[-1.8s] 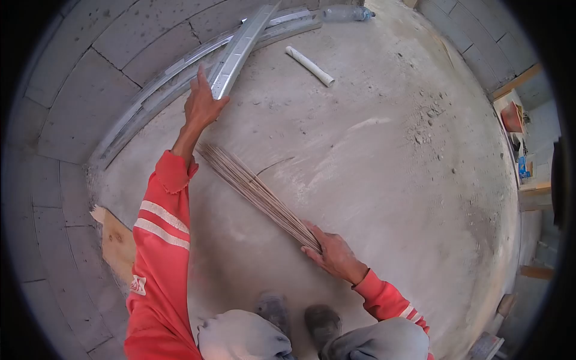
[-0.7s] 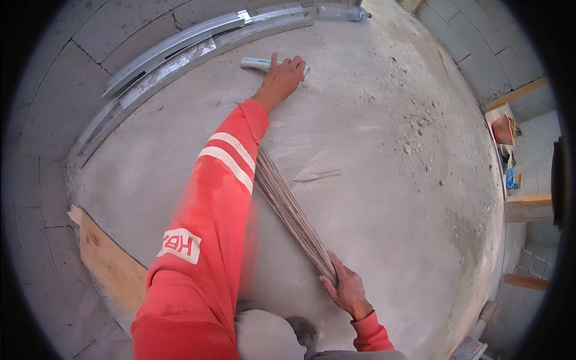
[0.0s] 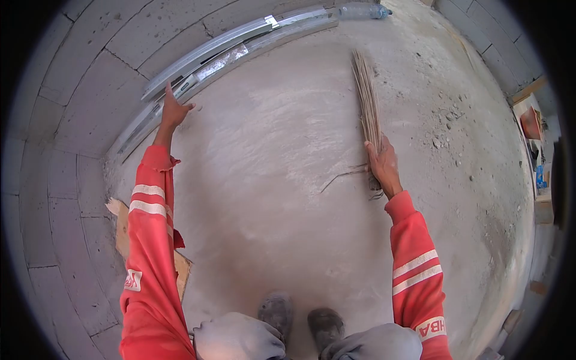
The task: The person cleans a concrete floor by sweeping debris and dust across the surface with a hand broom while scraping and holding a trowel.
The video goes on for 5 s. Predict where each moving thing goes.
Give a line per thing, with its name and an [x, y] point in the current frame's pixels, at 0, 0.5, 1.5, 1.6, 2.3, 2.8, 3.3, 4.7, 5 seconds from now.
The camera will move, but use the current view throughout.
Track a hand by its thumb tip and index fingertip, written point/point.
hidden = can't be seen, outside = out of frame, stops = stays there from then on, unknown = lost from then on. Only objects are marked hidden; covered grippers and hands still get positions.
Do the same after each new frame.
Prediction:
stick hand broom: [368, 117] [408, 168] [348, 211] [316, 218] [199, 298] [305, 188] [361, 213] [283, 207] [299, 210]
plywood board: [124, 236] [151, 254] [139, 118] [163, 116] stops
square-bladed trowel: hidden hidden hidden hidden [198, 343] [196, 341] [174, 301] [177, 255] [177, 255]
tapered trowel with pale handle: hidden hidden hidden hidden hidden hidden hidden outside [187, 357]
yellow rope with hook: hidden hidden hidden hidden outside [184, 358] [195, 342] [176, 295] [176, 295]
left hand: [193, 102]/[171, 80] [169, 264]/[144, 266] [139, 175]/[144, 172] [156, 199]/[148, 187] [199, 344]/[188, 351] [201, 341]/[186, 349] [171, 307]/[167, 310] [217, 353]/[197, 351] [205, 351]/[194, 345]
right hand: [365, 143]/[373, 134] [418, 210]/[428, 192] [370, 266]/[382, 242] [358, 272]/[364, 248] [252, 314]/[231, 296] [339, 228]/[341, 207] [373, 265]/[384, 244] [318, 267]/[326, 246] [330, 268]/[337, 248]

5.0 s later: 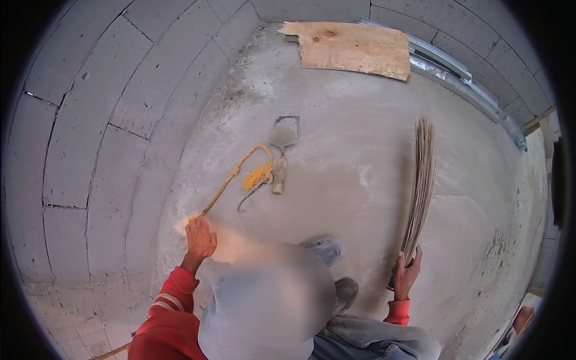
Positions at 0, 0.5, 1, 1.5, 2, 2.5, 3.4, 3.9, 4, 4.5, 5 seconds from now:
stick hand broom: [420, 198] [445, 254] [418, 221] [446, 168] [473, 149] [501, 180] [507, 287] outside outside [492, 323] outside
square-bladed trowel: [284, 144] [284, 144] [284, 144] [284, 144] [277, 141] [245, 139] [509, 108] [546, 150] [549, 157] [547, 188] [510, 139]
tapered trowel with pale handle: [186, 225] [314, 106] [340, 71] [340, 71] [340, 71] [340, 71] hidden hidden hidden hidden hidden
left hand: [212, 234]/[207, 220] [324, 52]/[318, 70] [287, 163]/[266, 136] [283, 172]/[266, 152] [268, 171]/[259, 154] [258, 178]/[249, 168] [511, 127]/[502, 120] [543, 154]/[539, 149] [548, 164]/[544, 158] [546, 196]/[542, 193] [513, 149]/[507, 147]
right hand: [403, 252]/[415, 243] [412, 289]/[422, 286] [400, 278]/[420, 267] [440, 217]/[456, 203] [468, 166]/[472, 163] [496, 194]/[501, 192] [484, 305]/[491, 306] outside outside [476, 324]/[478, 332] [394, 351]/outside

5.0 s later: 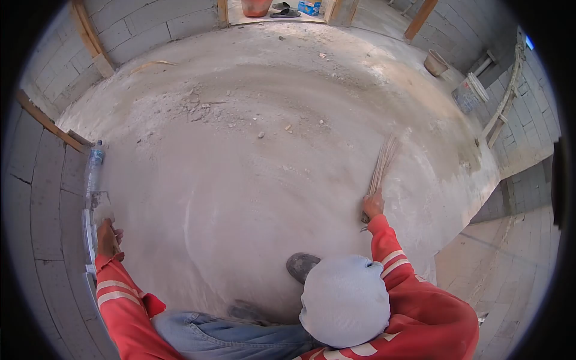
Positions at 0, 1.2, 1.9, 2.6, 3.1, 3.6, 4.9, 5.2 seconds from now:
stick hand broom: [381, 171] [418, 184] [403, 189] [380, 133] [414, 143] [310, 87] [340, 88] [237, 76]
square-bladed trowel: [103, 214] [94, 199] [115, 197] [126, 186] [79, 235] [80, 186] [128, 237] [127, 229]
left hand: [107, 218]/[112, 224] [100, 211]/[99, 216] [118, 210]/[120, 216] [127, 205]/[128, 211] [83, 248]/[84, 251] [80, 209]/[78, 215] [129, 264]/[135, 280] [132, 259]/[138, 275]
right hand: [366, 197]/[381, 185] [409, 212]/[418, 203] [386, 211]/[401, 202] [381, 168]/[393, 156] [412, 165]/[418, 152] [313, 117]/[314, 104] [348, 110]/[350, 100] [255, 99]/[254, 82]

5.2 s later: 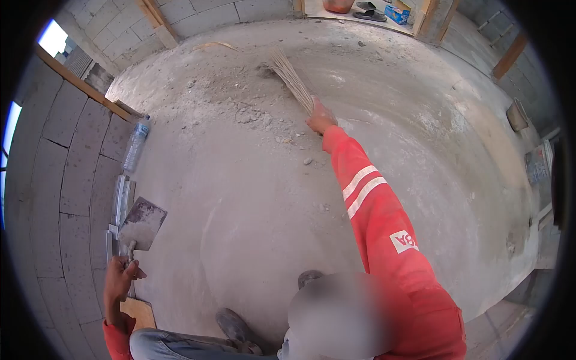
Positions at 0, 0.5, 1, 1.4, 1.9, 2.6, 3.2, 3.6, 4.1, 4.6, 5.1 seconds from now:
stick hand broom: [294, 85] [479, 170] [381, 94] [370, 122] [260, 122] [204, 161] [212, 159] [208, 134] [216, 128] [181, 194] [174, 132]
square-bladed trowel: [141, 228] [137, 260] [139, 241] [62, 211] [60, 247] outside [123, 339] [93, 204] [118, 147] [140, 141] [125, 148]
clear plastic water bottle: [136, 146] [136, 146] [136, 146] [136, 146] [136, 146] [136, 146] [136, 146] [136, 146] [136, 146] [131, 134] [124, 134]
left hand: [136, 263]/[138, 275] [131, 284]/[129, 283] [130, 268]/[127, 270] [74, 250]/[82, 258] [76, 273]/[86, 286] outside outside [105, 233]/[107, 240] [127, 166]/[121, 165] [134, 154]/[130, 149] [128, 164]/[121, 165]
right hand: [309, 119]/[314, 97] [468, 190]/[475, 187] [384, 115]/[387, 106] [362, 157]/[379, 144] [271, 156]/[283, 135] [234, 176]/[222, 161] [251, 172]/[240, 157] [245, 166]/[234, 147] [256, 180]/[250, 154] [205, 234]/[194, 209] [198, 149]/[190, 134]

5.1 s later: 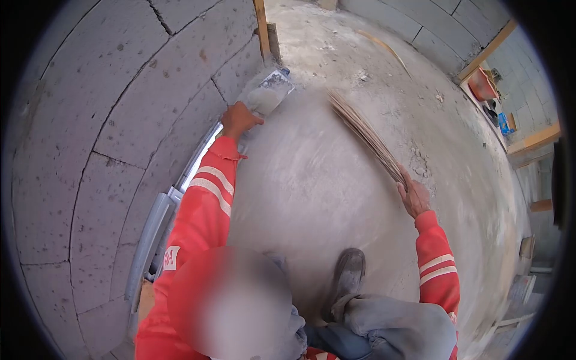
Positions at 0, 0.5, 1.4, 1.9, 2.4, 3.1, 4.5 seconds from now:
stick hand broom: [371, 139] [354, 128] [398, 117] [403, 324] [392, 137] [403, 317] [428, 275]
square-bladed trowel: [267, 96] [221, 110] [191, 211] outside [300, 21] [312, 69] [305, 89]
clear plastic water bottle: [275, 76] [248, 98] [225, 238] stops
left hand: [261, 122]/[243, 114] [231, 154]/[215, 140] [191, 235]/[192, 244] [308, 13]/[295, 18] [281, 41]/[274, 48] [294, 83]/[288, 86] [285, 94]/[279, 93]
right hand: [399, 186]/[399, 165] [391, 172]/[389, 152] [405, 164]/[414, 149] [365, 331]/[384, 334] [363, 159]/[386, 150] [376, 321]/[387, 326] [389, 295]/[398, 300]

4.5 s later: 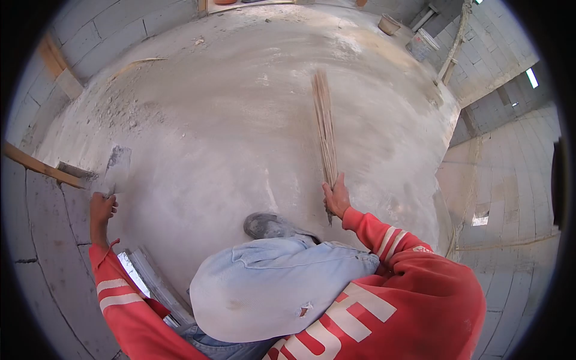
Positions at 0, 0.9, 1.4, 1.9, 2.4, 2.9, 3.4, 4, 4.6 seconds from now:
stick hand broom: [327, 139] [360, 126] [260, 66] [327, 70] [318, 48] [242, 42] [166, 79] [282, 26] [317, 29]
square-bladed trowel: [115, 175] [112, 161] [134, 144] [130, 228] [92, 190] [45, 109] [63, 102] [84, 106] [114, 115]
left hand: [112, 196]/[110, 200] [112, 186]/[112, 193] [124, 166]/[119, 174] [138, 240]/[141, 249] [183, 229]/[188, 236] [44, 109]/[52, 117] [70, 111]/[79, 117] [91, 111]/[97, 116] [120, 122]/[125, 138]
right hand: [323, 184]/[335, 176] [350, 148]/[359, 141] [276, 101]/[281, 81] [336, 95]/[339, 81] [320, 62]/[324, 55] [254, 66]/[258, 51] [185, 98]/[181, 81] [299, 47]/[301, 34] [329, 43]/[329, 35]

